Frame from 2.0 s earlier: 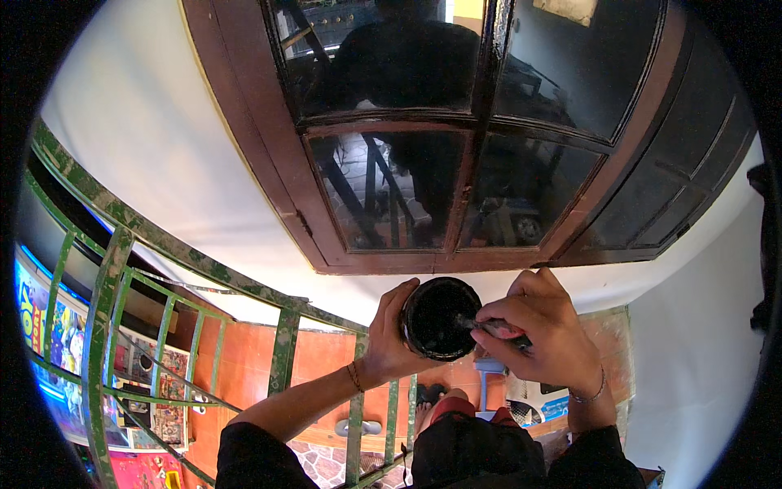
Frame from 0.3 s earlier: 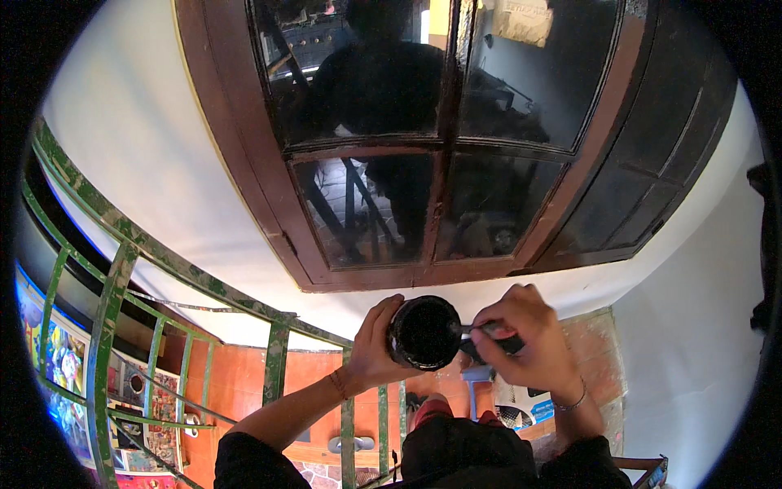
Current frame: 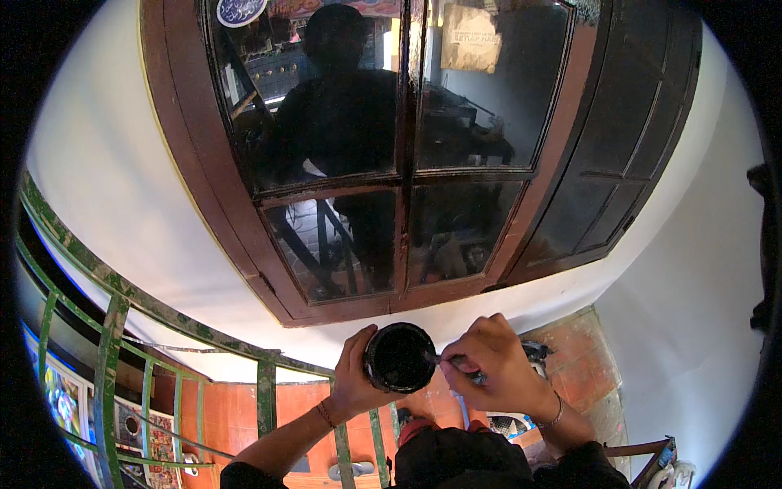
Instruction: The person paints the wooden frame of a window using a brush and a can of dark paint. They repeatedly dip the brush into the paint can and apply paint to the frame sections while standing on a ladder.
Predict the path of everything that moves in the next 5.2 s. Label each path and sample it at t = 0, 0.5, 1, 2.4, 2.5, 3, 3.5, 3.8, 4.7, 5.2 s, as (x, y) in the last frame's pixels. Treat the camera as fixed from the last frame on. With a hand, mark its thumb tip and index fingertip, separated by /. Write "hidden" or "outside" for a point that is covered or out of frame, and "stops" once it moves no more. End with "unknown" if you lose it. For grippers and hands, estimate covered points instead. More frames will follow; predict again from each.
small paintbrush with red handle: (453, 361) (452, 358) (457, 357) (515, 293) (505, 291) (492, 296) (497, 286) (490, 293) (490, 292) (498, 279)
right hand: (445, 374)/(447, 363) (445, 371)/(449, 360) (450, 370)/(454, 360) (528, 296)/(517, 295) (514, 293)/(509, 292) (493, 290)/(492, 294) (498, 283)/(497, 285) (491, 289)/(491, 293) (492, 290)/(491, 290) (499, 281)/(495, 285)

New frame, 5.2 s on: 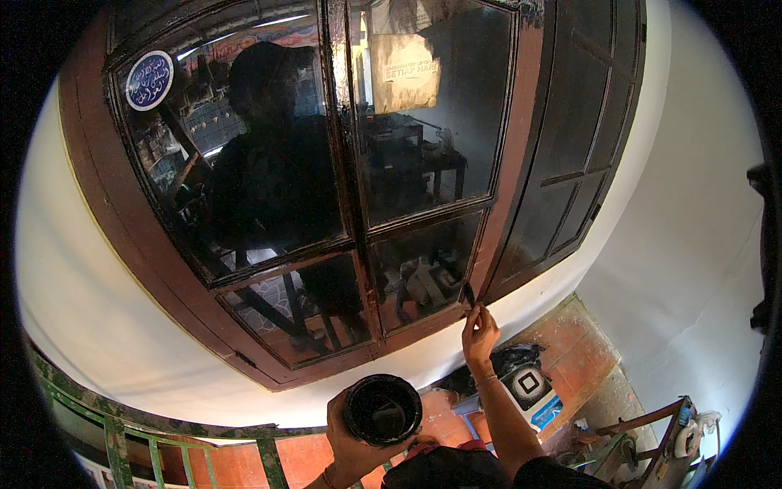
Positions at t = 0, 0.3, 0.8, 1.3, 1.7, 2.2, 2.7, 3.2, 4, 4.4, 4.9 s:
small paintbrush with red handle: (474, 306) (470, 311) (474, 302) (480, 285) (476, 289) (475, 293) (477, 304) (467, 318) (487, 268) (497, 244) (477, 283)
right hand: (475, 307)/(473, 312) (471, 308)/(470, 315) (476, 302)/(475, 308) (482, 290)/(480, 290) (477, 290)/(476, 294) (478, 291)/(476, 294) (478, 305)/(476, 307) (466, 318)/(466, 318) (488, 267)/(485, 271) (501, 252)/(499, 245) (478, 289)/(480, 283)

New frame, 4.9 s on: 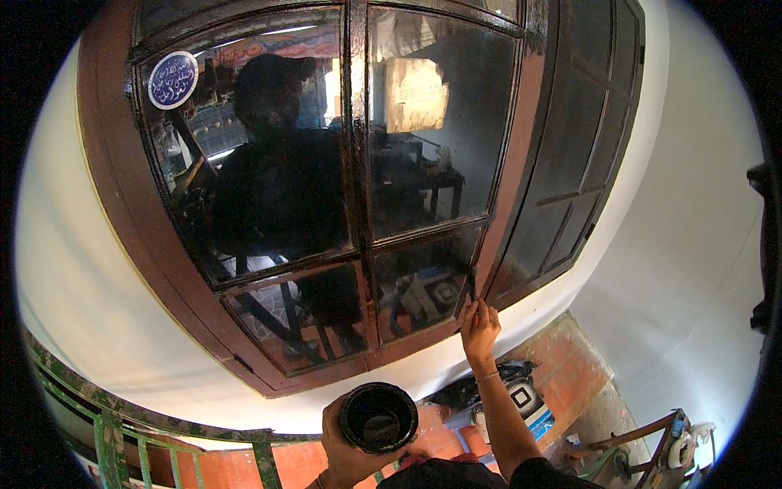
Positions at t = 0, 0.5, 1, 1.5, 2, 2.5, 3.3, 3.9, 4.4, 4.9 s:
open can of black paint: (378, 418) (378, 418) (377, 417) (378, 419) (378, 418) (378, 418) (374, 419) (371, 418) (354, 412) (364, 414)
small paintbrush with red handle: (473, 297) (493, 253) (488, 265) (487, 262) (481, 268) (477, 277) (459, 336) (458, 337) (470, 360) (506, 352)
left hand: (409, 445)/(353, 397) (407, 445)/(351, 397) (406, 445)/(352, 398) (407, 445)/(351, 398) (409, 445)/(348, 396) (410, 445)/(351, 396) (405, 445)/(349, 396) (402, 443)/(344, 395) (390, 433)/(331, 390) (396, 431)/(339, 396)
right hand: (474, 303)/(476, 297) (496, 257)/(495, 255) (487, 272)/(492, 263) (486, 273)/(489, 263) (481, 277)/(484, 268) (475, 287)/(479, 279) (456, 339)/(458, 340) (457, 343)/(458, 341) (473, 364)/(473, 362) (521, 360)/(518, 358)

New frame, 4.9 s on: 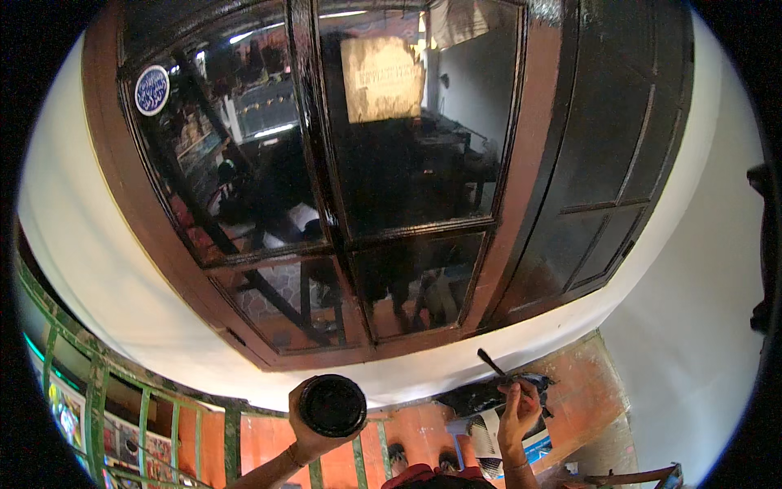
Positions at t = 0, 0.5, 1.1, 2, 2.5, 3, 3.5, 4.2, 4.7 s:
open can of black paint: (332, 406) (429, 425) (462, 432) (471, 437) (473, 441) (480, 447) (483, 449) (431, 443) (409, 431)
small paintbrush with red handle: (501, 373) (531, 382) (486, 423) (490, 426) (521, 419) (536, 427) (535, 435) (495, 422) (466, 436)
left hand: (362, 430)/(312, 383) (459, 435)/(404, 417) (483, 436)/(427, 430) (492, 445)/(435, 434) (492, 448)/(438, 437) (500, 452)/(453, 442) (504, 456)/(449, 447) (458, 452)/(392, 439) (436, 444)/(371, 421)
right hand: (515, 386)/(513, 382) (553, 380)/(550, 374) (482, 431)/(482, 416) (485, 433)/(485, 420) (519, 428)/(521, 415) (540, 427)/(539, 418) (538, 437)/(540, 428) (502, 421)/(502, 413) (475, 435)/(477, 428)

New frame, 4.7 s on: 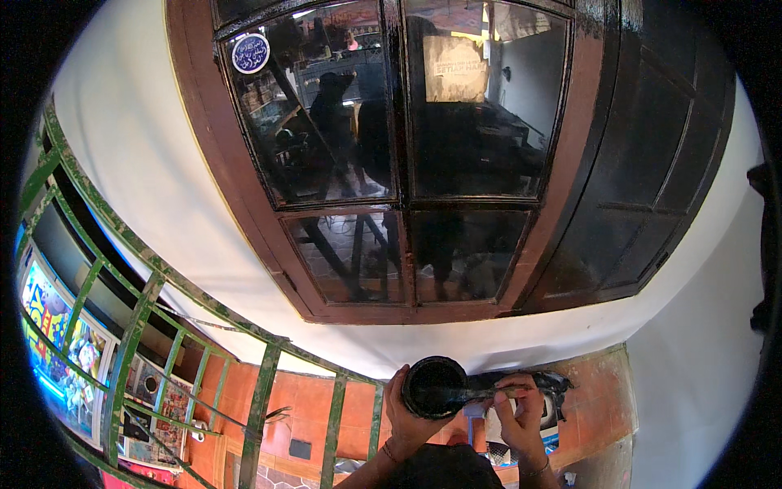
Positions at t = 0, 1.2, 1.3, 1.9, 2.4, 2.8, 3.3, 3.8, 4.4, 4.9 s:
open can of black paint: (435, 388) (369, 338) (367, 333) (353, 326) (345, 335) (343, 332) (346, 323) (355, 321) stops
small paintbrush with red handle: (487, 394) (504, 333) (502, 332) (494, 318) stops
left hand: (456, 406)/(403, 371) (407, 368)/(348, 323) (397, 365)/(342, 317) (378, 356)/(331, 308) (369, 364)/(326, 315) (367, 359)/(324, 313) (372, 349)/(327, 306) (377, 346)/(335, 304) (376, 341)/(331, 296) (377, 339)/(334, 296)
right hand: (496, 394)/(498, 388) (507, 338)/(510, 332) (502, 337)/(506, 333) (489, 320)/(497, 318) stops

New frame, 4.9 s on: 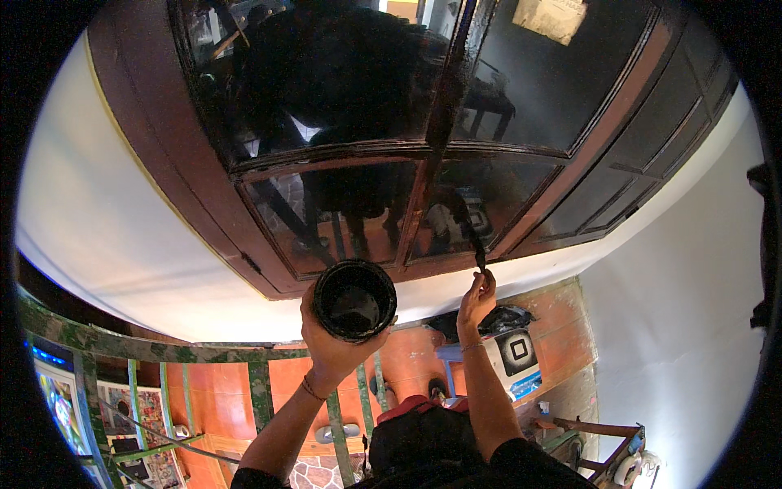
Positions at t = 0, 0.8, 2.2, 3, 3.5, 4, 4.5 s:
small paintbrush with red handle: (483, 270) (478, 276) (459, 275) (466, 276) (491, 269) (451, 276) (446, 277)
right hand: (483, 272)/(486, 269) (478, 278)/(480, 274) (459, 282)/(463, 276) (466, 283)/(470, 277) (487, 269)/(491, 267) (447, 283)/(453, 277) (440, 283)/(445, 276)

